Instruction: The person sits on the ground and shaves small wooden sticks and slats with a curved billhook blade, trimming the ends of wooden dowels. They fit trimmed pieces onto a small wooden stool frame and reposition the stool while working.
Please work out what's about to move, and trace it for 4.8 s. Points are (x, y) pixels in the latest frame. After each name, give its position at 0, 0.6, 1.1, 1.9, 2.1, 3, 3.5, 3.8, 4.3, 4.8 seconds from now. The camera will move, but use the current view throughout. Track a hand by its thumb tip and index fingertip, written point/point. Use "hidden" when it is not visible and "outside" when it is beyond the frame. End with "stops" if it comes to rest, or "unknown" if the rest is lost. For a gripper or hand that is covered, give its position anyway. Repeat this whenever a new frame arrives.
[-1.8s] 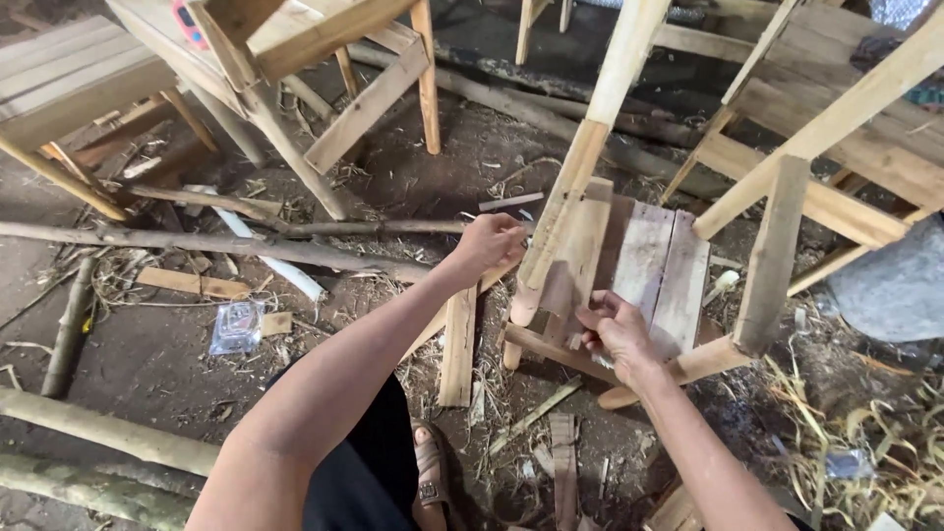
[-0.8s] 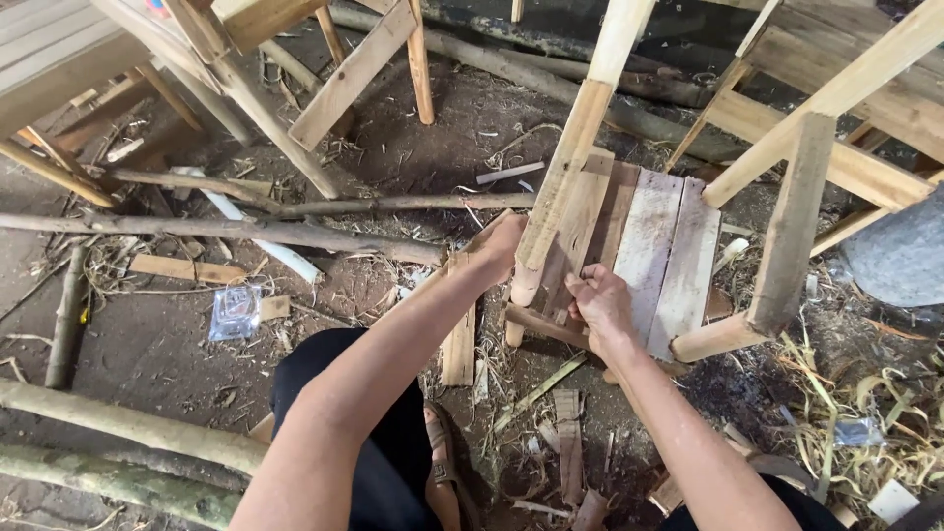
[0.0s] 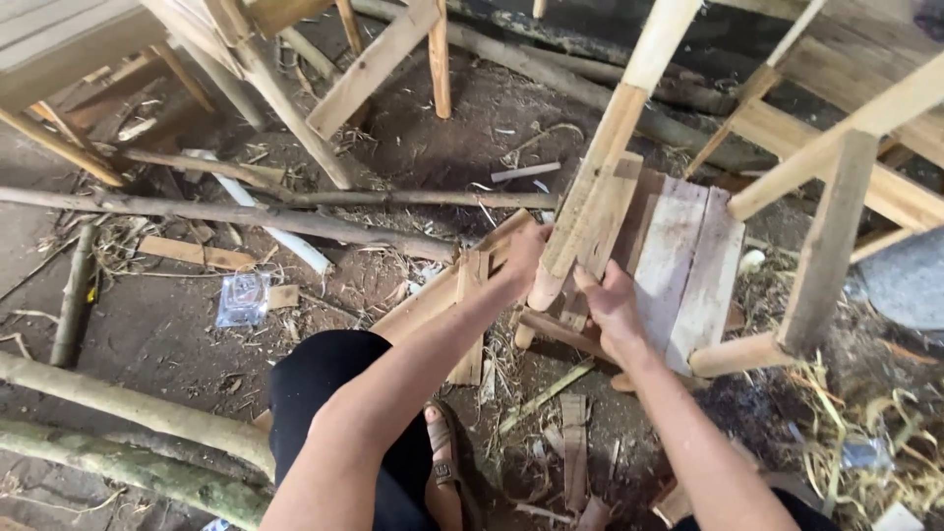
left hand: (570, 237)/(574, 243) (568, 229)/(575, 241) (543, 229)/(562, 237) (578, 244)/(570, 250) (563, 238)/(561, 239) (567, 314)/(558, 273) (588, 311)/(567, 272) (569, 308)/(554, 263) (556, 312)/(550, 273) (529, 285)/(532, 261)
right hand: (580, 266)/(593, 267) (581, 253)/(608, 253) (636, 203)/(657, 182) (593, 236)/(616, 237) (594, 241)/(616, 242) (595, 221)/(610, 218) (586, 232)/(582, 243) (585, 232)/(581, 244) (597, 244)/(593, 262) (593, 237)/(600, 245)

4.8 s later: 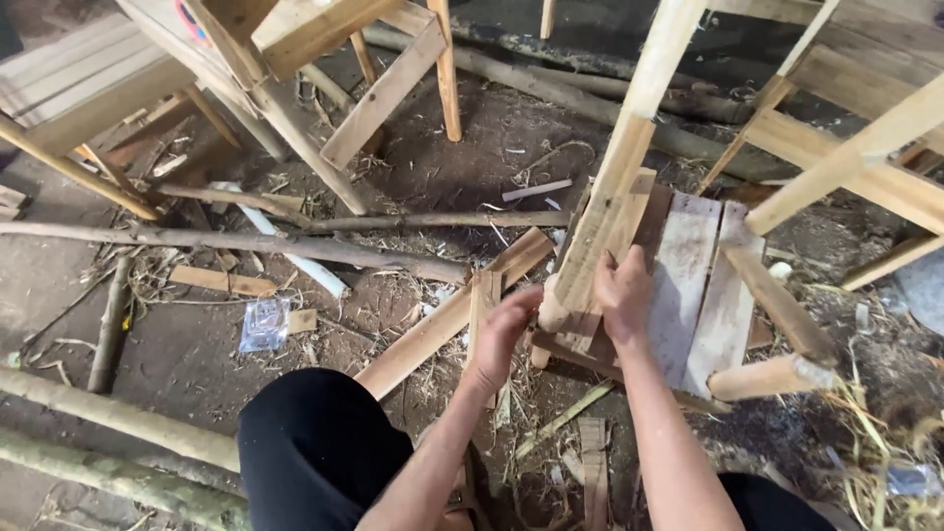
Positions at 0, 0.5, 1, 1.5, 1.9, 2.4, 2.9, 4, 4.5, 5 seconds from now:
wide flat wooden plank: (621, 236) (618, 225) (602, 233) (598, 241) (608, 239) (601, 249) (595, 244) (597, 236) (615, 243) (606, 256)
short narrow wooden slat: (605, 214) (605, 214) (605, 214) (605, 214) (571, 235) (467, 239) (444, 351) stops
left hand: (535, 311)/(538, 286) (575, 275)/(565, 228) (562, 264)/(554, 232) (573, 289)/(557, 237) (571, 259)/(574, 248) (485, 248)/(471, 245) (451, 348)/(438, 331) (610, 242)/(573, 227) (623, 274)/(578, 254) (624, 271)/(589, 252)
right hand: (600, 259)/(608, 267) (605, 251)/(611, 260) (619, 237)/(600, 248) (609, 256)/(621, 242) (611, 260)/(631, 243) (610, 258)/(628, 240) (608, 261)/(619, 241) (606, 260)/(616, 229) (641, 350)/(630, 310) outside

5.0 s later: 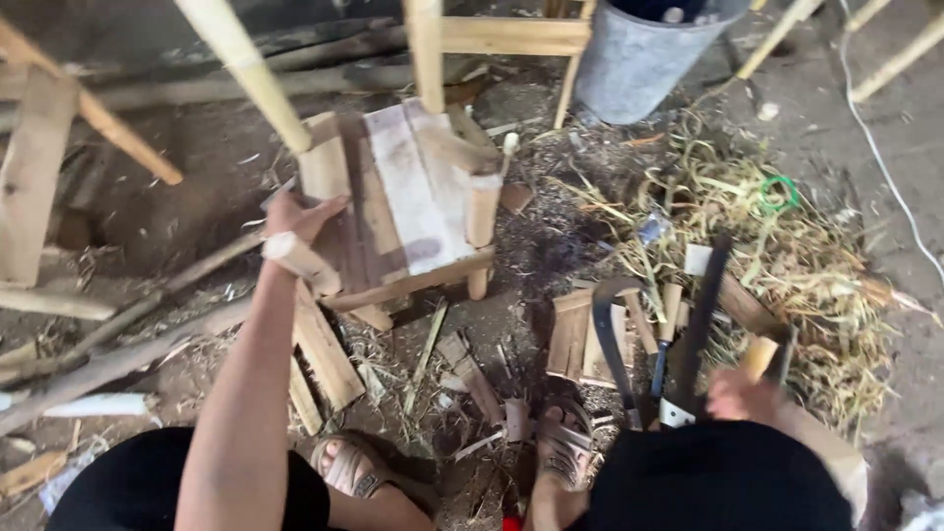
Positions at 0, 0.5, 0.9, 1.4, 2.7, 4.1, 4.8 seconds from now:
wide flat wooden plank: (327, 199) (329, 197) (337, 217) (342, 214) (314, 200) (290, 207) (317, 196)
round peeled wooden stick: (755, 361) (728, 423) (819, 369) hidden (383, 300) (388, 241) (397, 230)
left hand: (348, 202)/(315, 205) (337, 202)/(312, 210) (336, 208)/(323, 219) (341, 212)/(324, 224) (300, 212)/(291, 212) (265, 219)/(270, 212) (300, 209)/(288, 211)
right hand: (769, 376)/(761, 355) (698, 475)/(708, 476) (815, 323)/(824, 314) (463, 77)/(463, 41) (387, 309)/(397, 257) (415, 306)/(433, 256) (421, 300)/(443, 258)

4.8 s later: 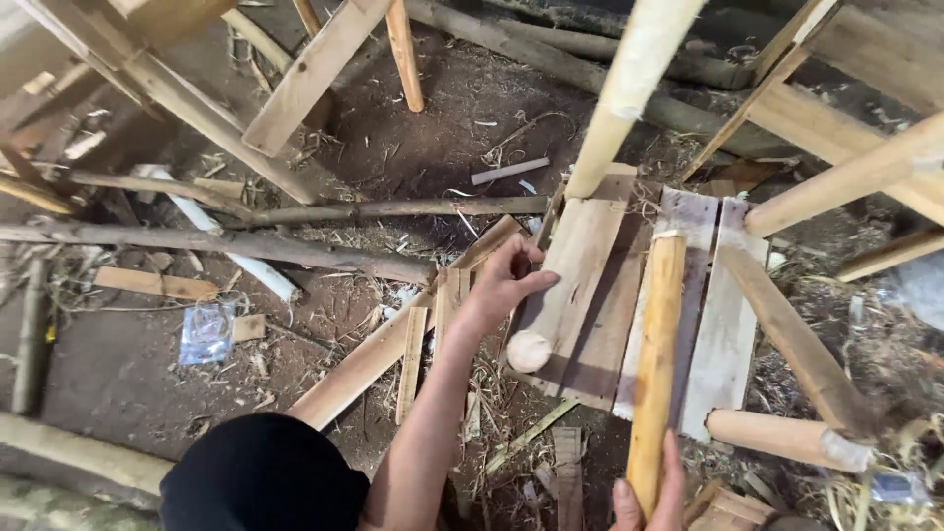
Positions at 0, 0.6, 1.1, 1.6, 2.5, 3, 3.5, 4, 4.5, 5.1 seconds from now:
wide flat wooden plank: (575, 273) (589, 270) (580, 273) (580, 273) (580, 273) (580, 273) (585, 252) (586, 269) (565, 272) (581, 252)
round peeled wooden stick: (652, 391) (652, 386) (613, 447) (572, 512) (649, 492) (649, 348) (657, 312) stops
left hand: (550, 277)/(536, 271) (567, 273)/(557, 265) (520, 286)/(556, 254) (566, 328)/(574, 351) (521, 320)/(547, 338) (509, 311)/(539, 324) (499, 305)/(529, 310) (530, 312)/(554, 331) (514, 338)/(519, 328) (520, 322)/(522, 326)

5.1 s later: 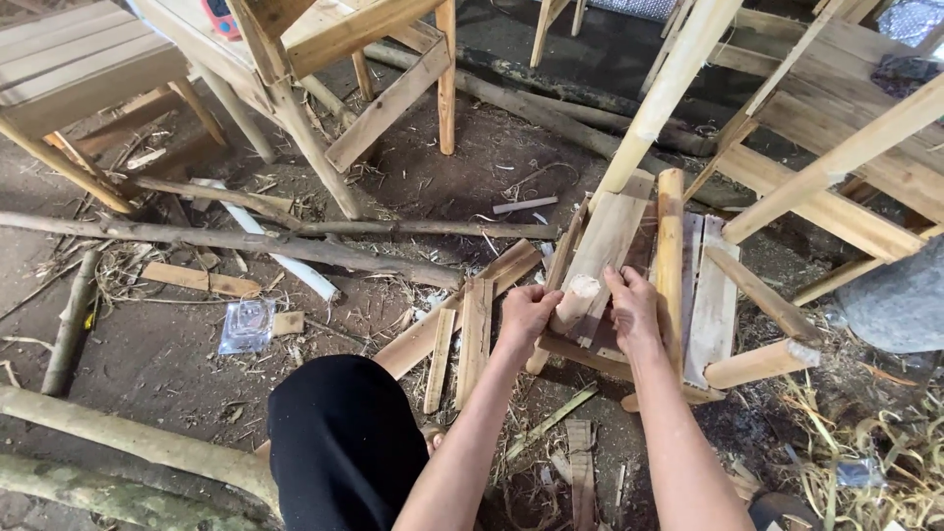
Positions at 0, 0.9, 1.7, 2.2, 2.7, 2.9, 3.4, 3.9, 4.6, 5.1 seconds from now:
wide flat wooden plank: (606, 248) (601, 249) (598, 243) (629, 236) (745, 381) (765, 529) outside outside outside outside
left hand: (561, 297)/(561, 302) (540, 302)/(550, 301) (535, 296)/(541, 287) (529, 300)/(535, 292) (706, 424)/(711, 357) outside outside outside/(783, 502) outside outside
right hand: (613, 271)/(616, 273) (604, 269)/(613, 271) (598, 273)/(608, 274) (618, 277)/(612, 282) (710, 436)/(699, 450) outside outside outside outside outside

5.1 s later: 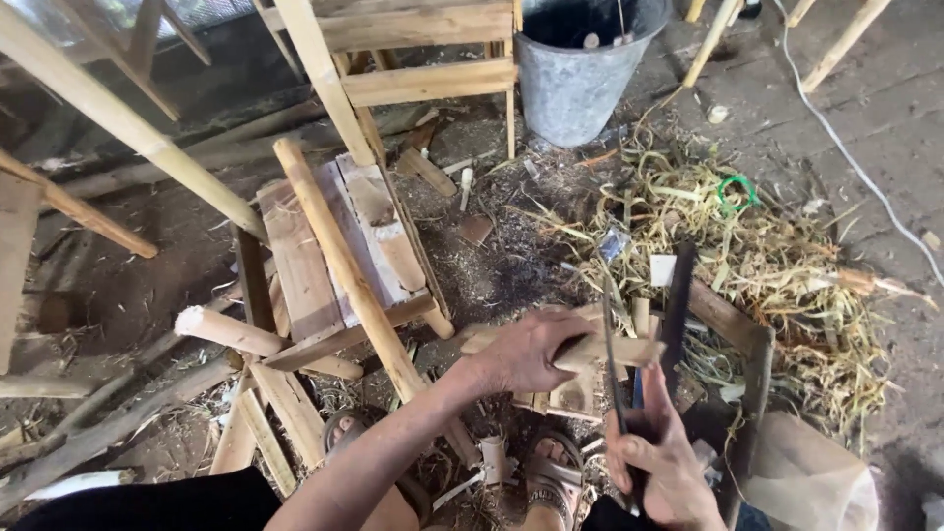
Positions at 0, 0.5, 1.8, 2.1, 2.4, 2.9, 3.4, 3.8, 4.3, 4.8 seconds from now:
wide flat wooden plank: (575, 351) (593, 346) (611, 360) (595, 378) (604, 371) (598, 363) (622, 370) (618, 384) (548, 373) (543, 383)
curved billhook: (615, 391) (599, 362) (603, 354) (608, 352) (602, 338) (599, 335) (606, 337) (603, 343) (607, 320) (595, 336)
left hand: (582, 362)/(595, 344) (594, 387)/(618, 336) (594, 386)/(644, 346) (579, 353)/(602, 342) (590, 390)/(625, 362) (614, 382)/(631, 375) (641, 415)/(656, 356) (585, 420)/(613, 414) (541, 410)/(570, 347) (541, 402)/(565, 363)
right hand: (617, 443)/(642, 386) (597, 445)/(616, 368) (604, 450)/(612, 406) (592, 448)/(600, 415) (610, 438)/(642, 345) (611, 434)/(639, 339) (603, 434)/(652, 352) (591, 428)/(619, 379) (635, 452)/(618, 350) (606, 446)/(617, 430)

